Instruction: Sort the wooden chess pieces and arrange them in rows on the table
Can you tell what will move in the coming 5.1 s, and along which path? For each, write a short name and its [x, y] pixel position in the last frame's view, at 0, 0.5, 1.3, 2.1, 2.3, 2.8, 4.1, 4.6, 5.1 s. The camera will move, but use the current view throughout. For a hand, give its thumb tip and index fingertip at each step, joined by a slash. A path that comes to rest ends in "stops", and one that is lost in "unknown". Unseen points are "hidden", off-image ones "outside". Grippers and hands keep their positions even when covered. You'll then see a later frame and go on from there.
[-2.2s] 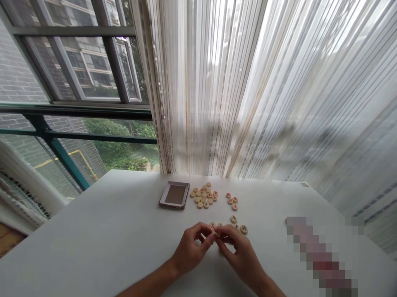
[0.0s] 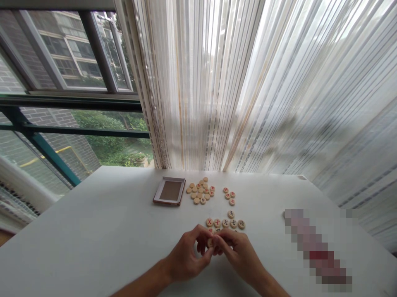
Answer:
round wooden chess piece with red character: [211, 243] [210, 233] [209, 235] [211, 232] [210, 232] [213, 243] [208, 236] [215, 211] [228, 196]
left hand: [214, 249]/[213, 239] [212, 239]/[211, 230] [212, 238]/[209, 233] [210, 235]/[210, 230] [212, 238]/[211, 229] [212, 251]/[215, 240] [212, 237]/[210, 233] [219, 215]/[211, 210] [232, 197]/[227, 200]
right hand: [214, 238]/[211, 245] [216, 237]/[212, 230] [216, 241]/[210, 235] [215, 239]/[212, 232] [216, 238]/[212, 230] [212, 241]/[218, 241] [214, 242]/[210, 237] [259, 199]/[258, 199] [254, 199]/[252, 200]

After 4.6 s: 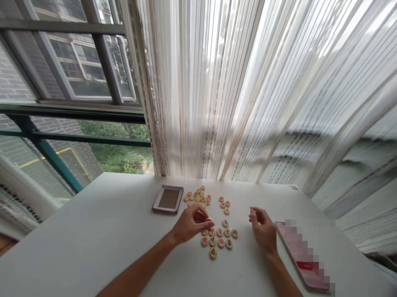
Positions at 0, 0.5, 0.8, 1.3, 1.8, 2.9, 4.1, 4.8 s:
round wooden chess piece with red character: [209, 221] [222, 207] [218, 211] [218, 216] stops
round wooden chess piece with black character: hidden hidden hidden hidden hidden [209, 216] [211, 229] [203, 221]
left hand: [213, 225]/[206, 219] [226, 207]/[222, 209] [221, 211]/[220, 211] [220, 213]/[220, 213] [204, 191]/[204, 190] [208, 219]/[209, 214] [211, 232]/[210, 229] [203, 222]/[203, 217]
right hand: [251, 209]/[251, 208] [247, 209]/[245, 209] [246, 209]/[245, 210] [246, 209]/[245, 210] [246, 209]/[245, 210] [232, 221]/[229, 219] [215, 239]/[210, 231] [241, 218]/[238, 214]

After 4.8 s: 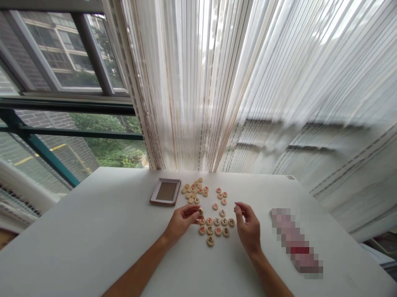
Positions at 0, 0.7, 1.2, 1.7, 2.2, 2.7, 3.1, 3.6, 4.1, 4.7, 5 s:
round wooden chess piece with black character: [200, 212] [211, 224] [208, 224] [210, 233] [204, 220] [209, 223] [206, 226] [207, 230] [209, 223] [209, 226] [210, 233]
left hand: [200, 213]/[200, 208] [210, 230]/[212, 219] [210, 233]/[210, 222] [211, 239]/[213, 231] [206, 227]/[205, 217] [210, 231]/[210, 220] [210, 229]/[205, 224] [208, 224]/[206, 226] [209, 226]/[211, 219] [210, 233]/[211, 224] [210, 238]/[213, 232]
right hand: [237, 208]/[235, 204] [213, 224]/[212, 222] [212, 228]/[209, 223] [211, 229]/[213, 231] [223, 217]/[220, 216] [213, 228]/[210, 221] [211, 232]/[206, 225] [210, 233]/[207, 226] [212, 229]/[209, 221] [211, 229]/[209, 224] [210, 230]/[211, 231]

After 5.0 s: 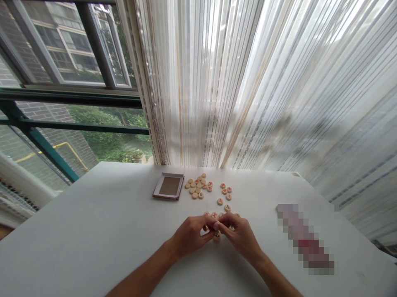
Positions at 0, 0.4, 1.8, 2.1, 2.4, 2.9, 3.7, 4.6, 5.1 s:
round wooden chess piece with black character: [215, 227] [214, 218] [212, 220] [215, 216] [212, 215] [216, 219] [215, 221] [203, 202] [211, 181]
left hand: [216, 231]/[219, 226] [215, 226]/[215, 216] [213, 216]/[211, 219] [212, 216]/[215, 213] [214, 219]/[213, 213] [216, 222]/[216, 216] [217, 227]/[212, 222] [204, 204]/[202, 200] [212, 184]/[211, 180]
right hand: [216, 224]/[217, 225] [220, 218]/[215, 215] [217, 227]/[212, 218] [219, 222]/[215, 213] [221, 222]/[216, 212] [221, 222]/[217, 216] [228, 213]/[225, 217] [250, 194]/[246, 196] [249, 193]/[245, 196]

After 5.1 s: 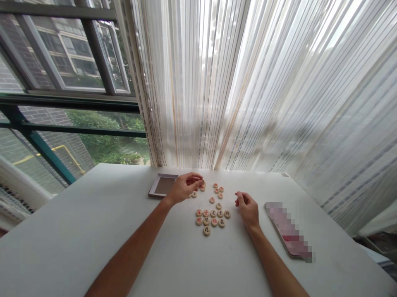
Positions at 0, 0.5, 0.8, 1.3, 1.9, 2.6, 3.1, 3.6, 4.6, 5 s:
round wooden chess piece with black character: [202, 181] [207, 183] [207, 191] stops
round wooden chess piece with red character: hidden hidden hidden hidden hidden hidden hidden [191, 190] [216, 201] [217, 205]
left hand: [204, 182]/[203, 179] [210, 187]/[209, 186] [210, 192]/[210, 193] [210, 192]/[210, 191] [201, 181]/[201, 182] [196, 196]/[196, 189] [186, 188]/[190, 185] [192, 189]/[190, 189] [217, 207]/[218, 202] [203, 207]/[204, 200]
right hand: [239, 192]/[235, 195] [238, 192]/[234, 196] [238, 192]/[234, 196] [237, 193]/[234, 196] [237, 193]/[235, 196] [238, 193]/[234, 197] [237, 193]/[234, 197] [238, 193]/[234, 196] [217, 211]/[215, 201] [218, 210]/[216, 200]

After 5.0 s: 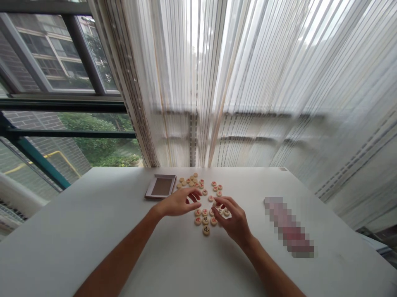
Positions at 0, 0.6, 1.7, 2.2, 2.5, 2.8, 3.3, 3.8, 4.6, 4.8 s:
round wooden chess piece with red character: [215, 204] [222, 197] [200, 216] [199, 215] [200, 217] [202, 222] [202, 224] [200, 216] [197, 222] [199, 223]
left hand: [201, 206]/[203, 199] [187, 195]/[189, 197] [199, 215]/[201, 212] [201, 221]/[203, 212] [202, 225]/[202, 214] [202, 229]/[204, 218] [201, 230]/[204, 219] [200, 222]/[201, 211] [201, 224]/[198, 221] [198, 217]/[199, 222]
right hand: [216, 208]/[214, 199] [224, 199]/[223, 191] [205, 222]/[199, 211] [206, 221]/[199, 212] [205, 221]/[200, 214] [202, 223]/[202, 221] [205, 219]/[201, 224] [204, 222]/[201, 215] [202, 228]/[196, 222] [201, 228]/[197, 221]

